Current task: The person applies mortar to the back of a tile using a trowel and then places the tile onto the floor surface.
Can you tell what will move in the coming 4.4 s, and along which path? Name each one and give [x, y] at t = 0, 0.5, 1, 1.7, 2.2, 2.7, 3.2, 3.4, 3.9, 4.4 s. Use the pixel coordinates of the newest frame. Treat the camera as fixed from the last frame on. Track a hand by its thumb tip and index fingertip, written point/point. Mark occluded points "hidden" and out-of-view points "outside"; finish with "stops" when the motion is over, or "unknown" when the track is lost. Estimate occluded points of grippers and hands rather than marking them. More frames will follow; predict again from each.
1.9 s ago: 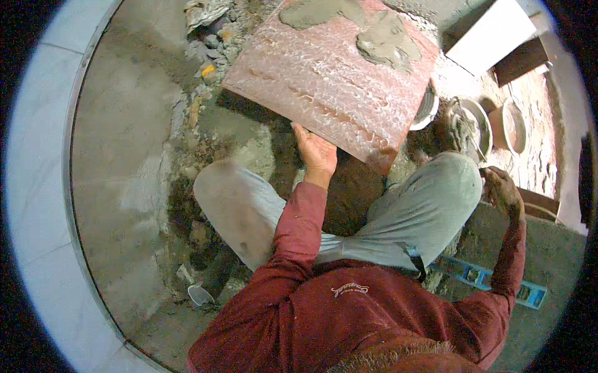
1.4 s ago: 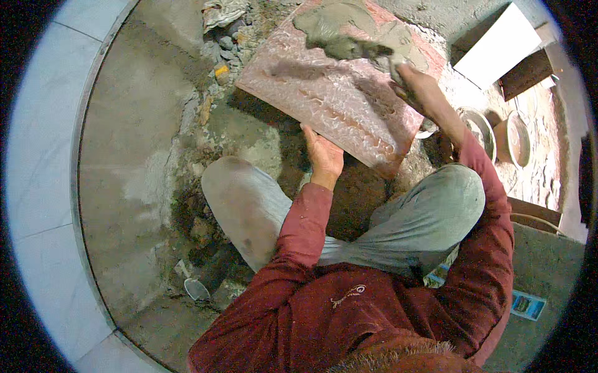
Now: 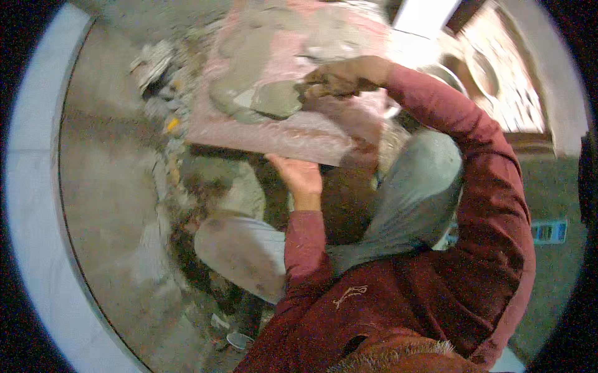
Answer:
large square tile with reddish back: [292, 75] [287, 84] [291, 82] [290, 82] [297, 81] [284, 85] [280, 97] [279, 97] [277, 98] [281, 102]
metal trowel with pale handle: [276, 99] [417, 107] [453, 62] [412, 85] [424, 103] [438, 93] [352, 91] [353, 99] [357, 85] [368, 135]
left hand: [263, 155]/[280, 131] [246, 163]/[262, 139] [247, 159]/[260, 138] [246, 162]/[260, 141] [250, 161]/[264, 138] [253, 161]/[267, 137] [256, 159]/[271, 137] unknown
right hand: [311, 95]/[317, 93] [419, 139]/[415, 130] [464, 82]/[461, 70] [418, 77]/[423, 77] [434, 118]/[437, 119] [452, 106]/[450, 114] [395, 111]/[397, 100] [394, 114]/[393, 100] [388, 93]/[385, 87] [400, 135]/[408, 146]

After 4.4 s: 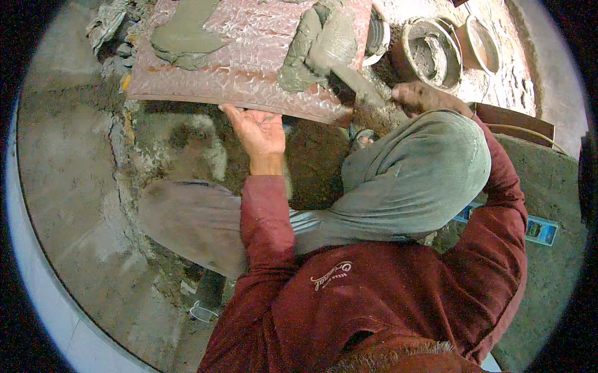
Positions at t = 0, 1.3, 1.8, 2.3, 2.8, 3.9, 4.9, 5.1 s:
large square tile with reddish back: [254, 35] [238, 30] [230, 39] [233, 41] [237, 40] [241, 40] [246, 39] [249, 35]
metal trowel with pale handle: [357, 84] [242, 33] [196, 35] [174, 36] [187, 20] [236, 27] [345, 68] [369, 74]
left hand: [219, 103]/[237, 80] [221, 105]/[243, 78] [225, 105]/[248, 78] [229, 102]/[253, 74] [223, 102]/[249, 75] [218, 102]/[241, 76] [212, 104]/[232, 78] [214, 103]/[233, 78]
right hand: [397, 90]/[404, 105] [298, 28]/[302, 16] [235, 17]/[254, 14] [209, 22]/[234, 28] [212, 6]/[224, 0] [278, 15]/[294, 13] [403, 68]/[397, 54] [417, 75]/[418, 62]

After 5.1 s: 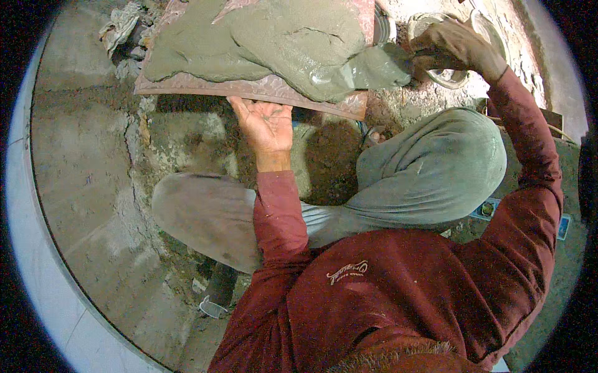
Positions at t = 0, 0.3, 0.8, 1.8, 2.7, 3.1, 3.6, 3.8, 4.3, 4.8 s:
large square tile with reddish back: [258, 33] [265, 23] [276, 22] [292, 16] [272, 16] [277, 13] [269, 17] stops
metal trowel with pale handle: [376, 67] [370, 77] [377, 78] [438, 60] outside outside outside outside [370, 20] outside
left hand: [225, 97]/[243, 75] [224, 97]/[242, 74] [226, 94]/[244, 74] [231, 94]/[251, 74] [221, 101]/[241, 82] [220, 103]/[240, 80] [224, 103]/[244, 82] [221, 101]/[243, 80] [219, 109]/[241, 86] [223, 103]/[245, 85]
right hand: [422, 65]/[423, 53] [420, 79]/[423, 67] [419, 84]/[415, 80] [445, 68]/[442, 68] [417, 18]/[403, 16] outside/[364, 1] outside outside [404, 39]/[406, 41] outside

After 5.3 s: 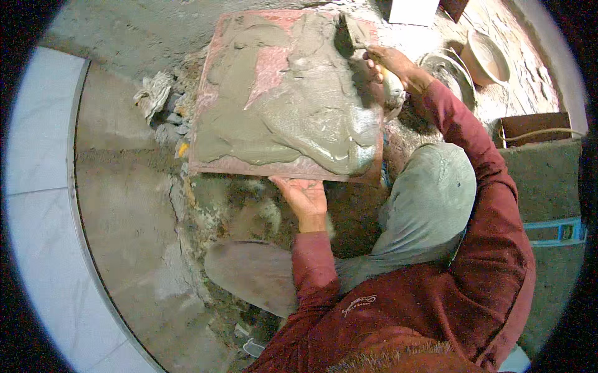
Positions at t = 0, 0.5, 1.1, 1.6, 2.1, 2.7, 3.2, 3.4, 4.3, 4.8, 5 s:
large square tile with reddish back: [292, 93] [291, 90] [289, 92] [300, 89] [290, 91] [277, 101] [288, 95] [290, 95] [294, 92] [286, 92] [279, 94]
metal trowel with pale handle: [353, 35] [271, 36] [325, 30] [383, 38] [316, 52] [301, 119] [365, 80] [435, 59] [444, 101] [454, 75] [410, 21]
left hand: [269, 177]/[288, 155] [268, 177]/[285, 155] [269, 176]/[286, 155] [281, 168]/[299, 150] [270, 175]/[285, 152] [270, 177]/[287, 155] [270, 175]/[289, 151] [262, 177]/[278, 152] [262, 174]/[281, 153] [268, 175]/[285, 153] [267, 177]/[284, 156]
right hand: [368, 47]/[363, 57] [291, 48]/[297, 43] [349, 40]/[355, 42] [413, 52]/[411, 52] [346, 62]/[341, 68] [349, 103]/[342, 91] [405, 87]/[402, 75] [466, 74]/[468, 66] [459, 113]/[459, 116] [480, 100]/[474, 97] [449, 67]/[447, 58]

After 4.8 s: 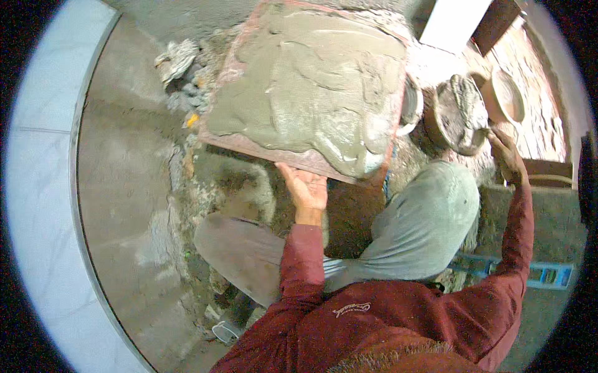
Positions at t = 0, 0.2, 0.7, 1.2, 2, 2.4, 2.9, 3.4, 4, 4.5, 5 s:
large square tile with reddish back: [310, 89] [303, 89] [295, 91] [298, 87] [299, 88] [296, 91] [291, 92] [298, 92] stops
metal trowel with pale handle: [470, 107] [440, 49] outside outside [284, 16] [279, 20] [268, 47] [287, 40] [269, 128] [309, 50] [310, 108]
right hand: [489, 135]/[485, 131] [468, 99]/[467, 90] [316, 24]/[324, 14] [323, 19]/[325, 17] [315, 18]/[322, 26] [305, 33]/[308, 31] [303, 59]/[302, 51] [331, 38]/[323, 31] [309, 125]/[304, 112] [336, 53]/[341, 63] [357, 112]/[351, 99]

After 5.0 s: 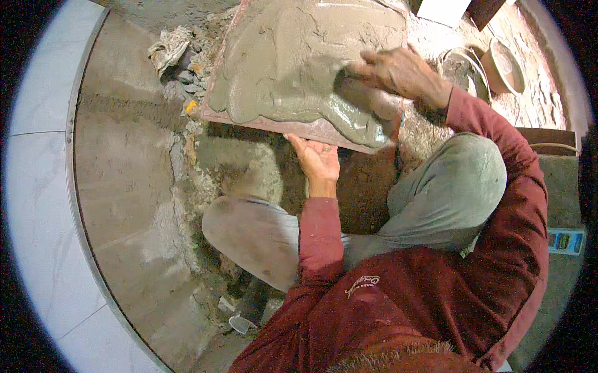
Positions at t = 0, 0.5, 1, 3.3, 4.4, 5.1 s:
large square tile with reddish back: [308, 63] [308, 70] [312, 76] [315, 63] [314, 63] [310, 61]
metal trowel with pale handle: [322, 76] [324, 103] [393, 125] [469, 68] [471, 95] outside
right hand: [370, 79]/[363, 67] [370, 87]/[370, 88] [442, 119]/[441, 118] [503, 81]/[501, 76] [495, 114]/[493, 122] [378, 14]/[380, 5]

